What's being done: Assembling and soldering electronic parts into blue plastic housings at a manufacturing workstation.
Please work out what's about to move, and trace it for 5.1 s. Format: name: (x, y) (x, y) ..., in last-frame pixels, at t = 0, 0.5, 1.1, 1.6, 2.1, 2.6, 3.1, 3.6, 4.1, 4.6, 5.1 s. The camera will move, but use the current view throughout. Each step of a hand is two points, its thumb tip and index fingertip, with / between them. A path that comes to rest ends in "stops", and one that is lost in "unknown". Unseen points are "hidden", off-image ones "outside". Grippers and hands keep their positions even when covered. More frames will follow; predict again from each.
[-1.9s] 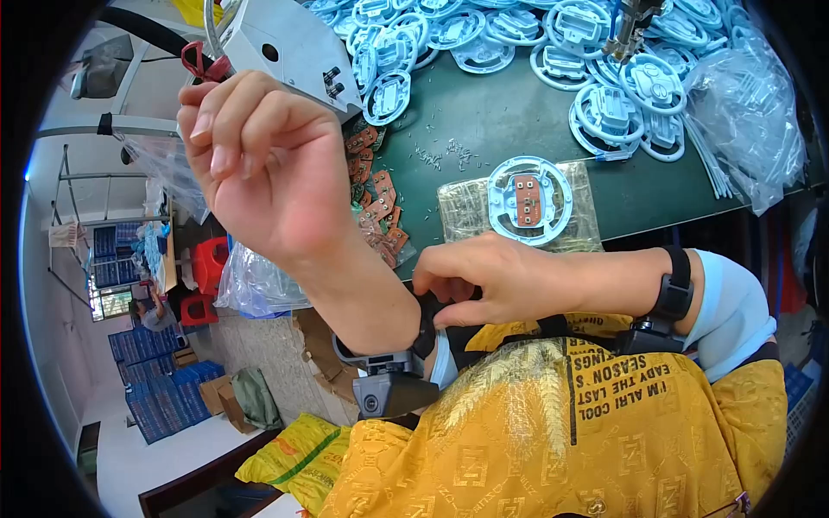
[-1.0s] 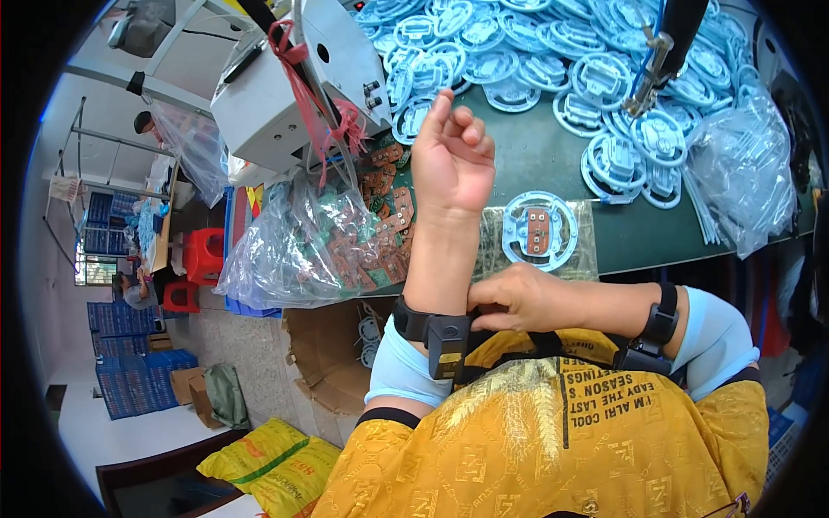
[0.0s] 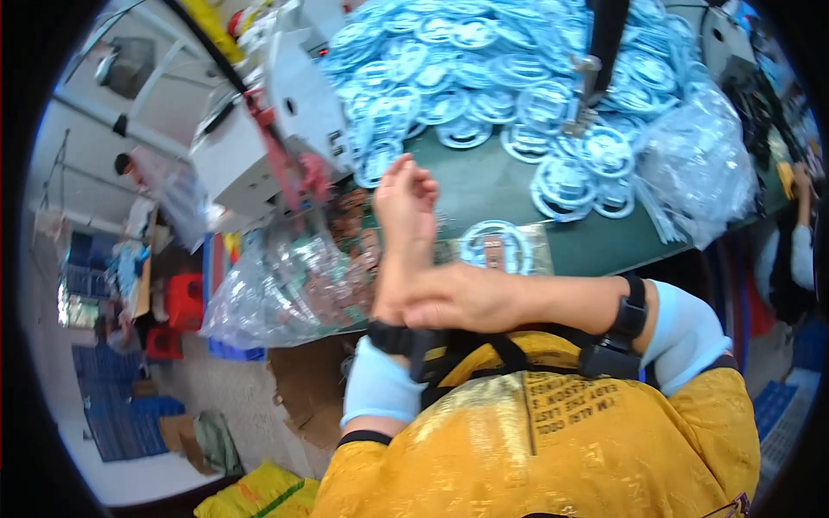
blue steering-wheel housing with circuit board: (495, 251) (495, 251) (495, 251) (495, 251) (495, 251) (495, 251) (471, 248) (473, 246) (461, 257) stops
blue steering-wheel cover: (605, 150) (605, 150) (605, 150) (605, 150) (605, 150) (596, 141) (559, 223) (465, 174) stops
thin blue plastic rod: hidden hidden hidden hidden hidden hidden hidden hidden hidden (568, 256) (542, 274)
left hand: (406, 163)/(408, 156) (523, 255)/(535, 248) (381, 295)/(427, 242) unknown
right hand: (411, 299)/(402, 299) (558, 78)/(490, 90) (615, 137)/(591, 126) (745, 187)/(710, 162) (761, 220)/(750, 177) (623, 148)/(619, 135) (591, 236)/(581, 211) (629, 207)/(634, 198) (650, 204)/(651, 204) (599, 259)/(598, 253) (560, 274)/(561, 269)

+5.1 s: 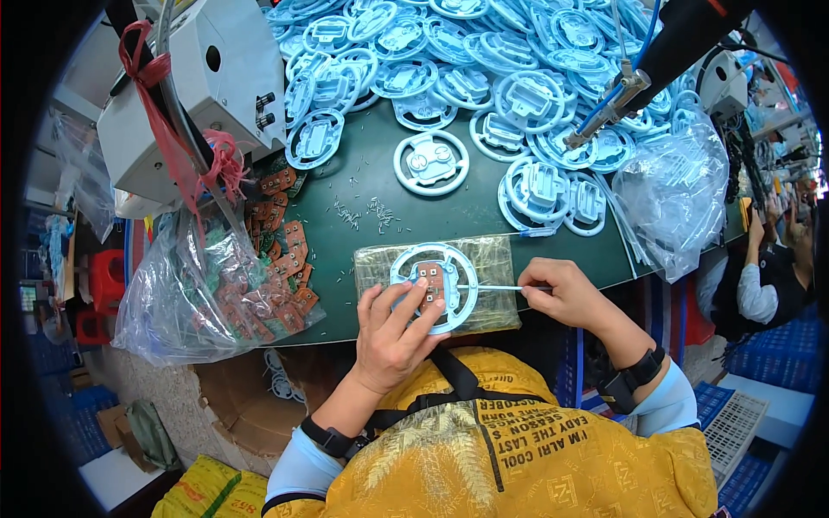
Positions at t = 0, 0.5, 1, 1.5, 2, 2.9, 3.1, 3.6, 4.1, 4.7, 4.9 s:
black electric screwdriver: (676, 45) (676, 45) (676, 45) (676, 45) (676, 45) (676, 45) (676, 45) (697, 32) (666, 76) (766, 95) (724, 98)
left hand: (439, 335)/(441, 303) (439, 336)/(441, 304) (438, 336)/(442, 304) (440, 335)/(443, 305) (441, 334)/(443, 305) (442, 333)/(442, 305) (443, 332)/(443, 304) (447, 333)/(445, 304) (451, 335)/(446, 306) (462, 325)/(458, 294) (463, 324)/(459, 291)
right hand: (526, 292)/(527, 287) (524, 286)/(526, 278) (521, 287)/(521, 280) (523, 287)/(523, 280) (525, 287)/(526, 279) (515, 283)/(515, 269) (508, 275)/(508, 254) (652, 44)/(652, 30) (603, 127)/outside unknown

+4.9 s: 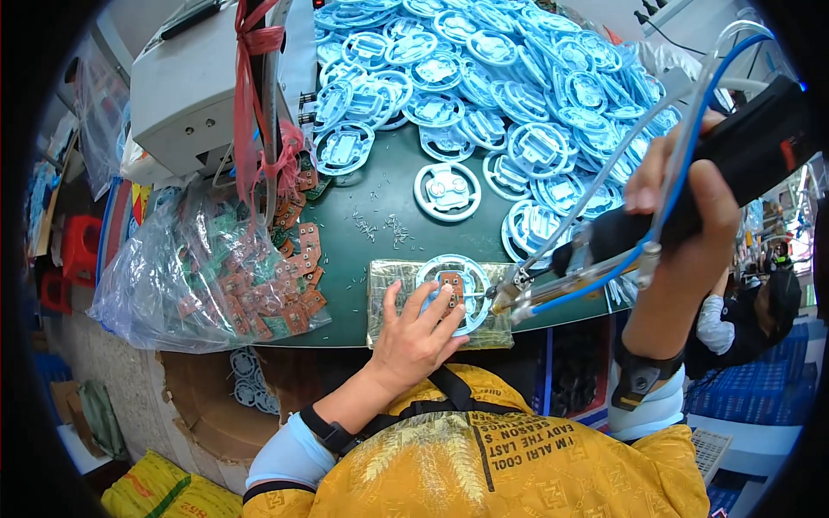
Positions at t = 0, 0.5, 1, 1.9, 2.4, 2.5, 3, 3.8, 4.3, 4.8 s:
black electric screwdriver: (706, 179) (668, 168) (691, 171) (642, 125) (716, 183) (720, 210) (672, 208) (681, 211) (704, 254) (690, 97)
left hand: (460, 342)/(461, 310) (459, 343)/(459, 315) (451, 345)/(455, 314) (443, 344)/(450, 313) (442, 339)/(442, 298) (442, 340)/(440, 301) (444, 340)/(436, 304) (442, 338)/(437, 320) (442, 338)/(439, 318) (462, 304)/(451, 286)
right hand: (704, 167)/(687, 108) (639, 172)/(638, 113) (632, 176)/(639, 101) (588, 124)/(595, 87) (681, 166)/(674, 86) (670, 198)/(674, 111) (589, 218)/(610, 152) (612, 217)/(623, 146) (606, 256)/(634, 194) (621, 85)/(636, 60)

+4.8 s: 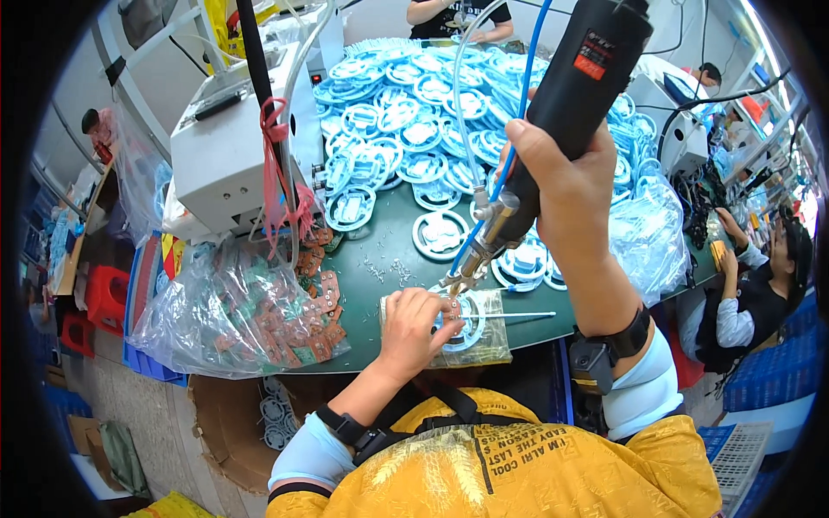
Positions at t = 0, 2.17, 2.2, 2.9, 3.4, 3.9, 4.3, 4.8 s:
blue steering-wheel cover: (440, 234) (462, 302) (464, 300) (514, 250) (452, 321) (452, 325) stops
thin blue plastic rod: (508, 315) hidden hidden (503, 310) (525, 308) (514, 306) (508, 307) (503, 307)
black electric screwdriver: (566, 110) (615, 120) stops
left hand: (460, 326)/(448, 310) (438, 321)/(434, 309) (438, 318)/(436, 308) (435, 334)/(434, 311) (414, 329)/(415, 319) (421, 329)/(424, 319) stops
right hand: (508, 125)/(528, 97) (467, 342)/(462, 273) (468, 338)/(464, 270) (502, 277)/(495, 272) (486, 322)/(458, 291) (467, 360)/(442, 290) (463, 361)/(431, 297) (460, 367)/(431, 306)

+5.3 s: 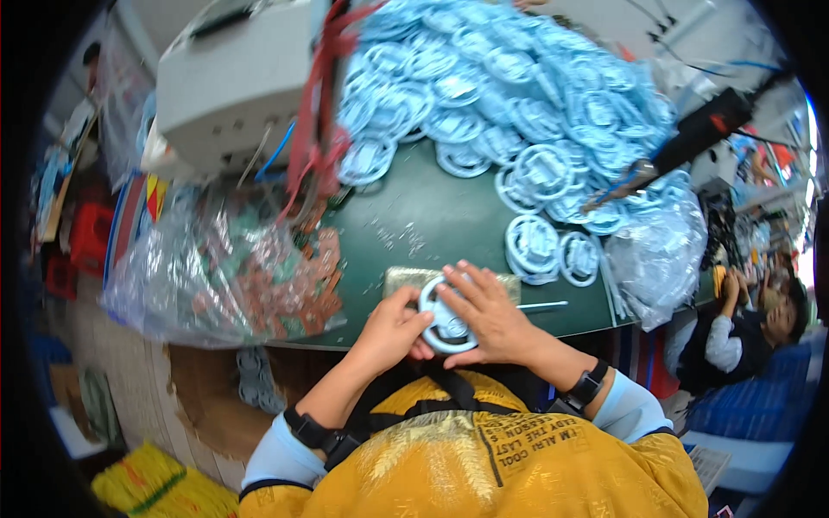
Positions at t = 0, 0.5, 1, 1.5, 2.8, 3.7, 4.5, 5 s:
blue steering-wheel housing with circuit board: (455, 315) (456, 314) (451, 311) (453, 311) (455, 315) (454, 318) (424, 327) (431, 314)
blue steering-wheel cover: (453, 312) (457, 312) (451, 310) (453, 309) (455, 314) (455, 316) (424, 327) (432, 313)
thin blue plastic rod: (536, 306) (553, 311) (537, 323) (537, 323) (537, 323) hidden hidden hidden
black electric screwdriver: (697, 133) (688, 129) (718, 152) (680, 140) (685, 126) (694, 185) (483, 88) (735, 137)
left hand: (430, 315)/(428, 305) (420, 320)/(434, 309) (425, 294)/(425, 282) (442, 335)/(428, 278) (426, 300)/(425, 259) (432, 350)/(426, 293) (430, 347)/(420, 294) (429, 344)/(423, 279)
right hand: (451, 358)/(447, 286) (649, 139)/(658, 122) (665, 146)/(666, 102) (620, 136)/(633, 95) (611, 116)/(612, 58) (564, 188)/(588, 122) (404, 194)/(443, 127) (621, 163)/(652, 107)

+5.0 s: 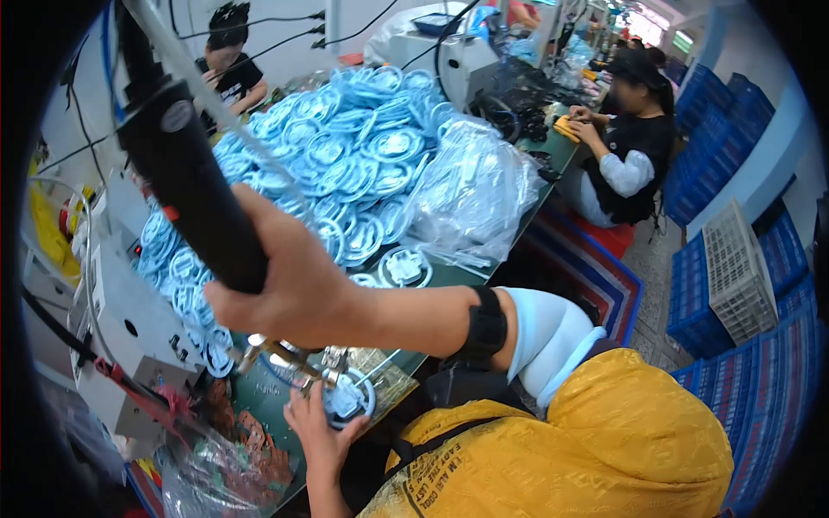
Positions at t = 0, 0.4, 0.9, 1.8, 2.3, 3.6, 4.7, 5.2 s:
blue steering-wheel housing with circuit board: (348, 398) (363, 379) (363, 378) (360, 391) (362, 392) (338, 382) (335, 373) (343, 381)
blue steering-wheel cover: (348, 396) (363, 379) (363, 378) (360, 391) (362, 392) (338, 382) (335, 373) (342, 380)
thin blue plastic rod: hidden (390, 349) (384, 352) (377, 356) hidden hidden hidden (373, 331)
black electric screwdriver: (201, 207) (279, 221) (264, 239) (289, 253) (294, 264) (273, 298) (272, 297) (322, 205)
left hand: (368, 416)/(321, 381) (383, 399)/(349, 368) (383, 399)/(351, 359) (376, 398)/(328, 370) stops
right hand: (218, 285)/(217, 217) (248, 275)/(257, 226) (237, 287)/(247, 239) (259, 317)/(241, 257) (266, 331)/(253, 282) (257, 373)/(240, 329) (254, 378)/(237, 337) (280, 240)/(273, 182)

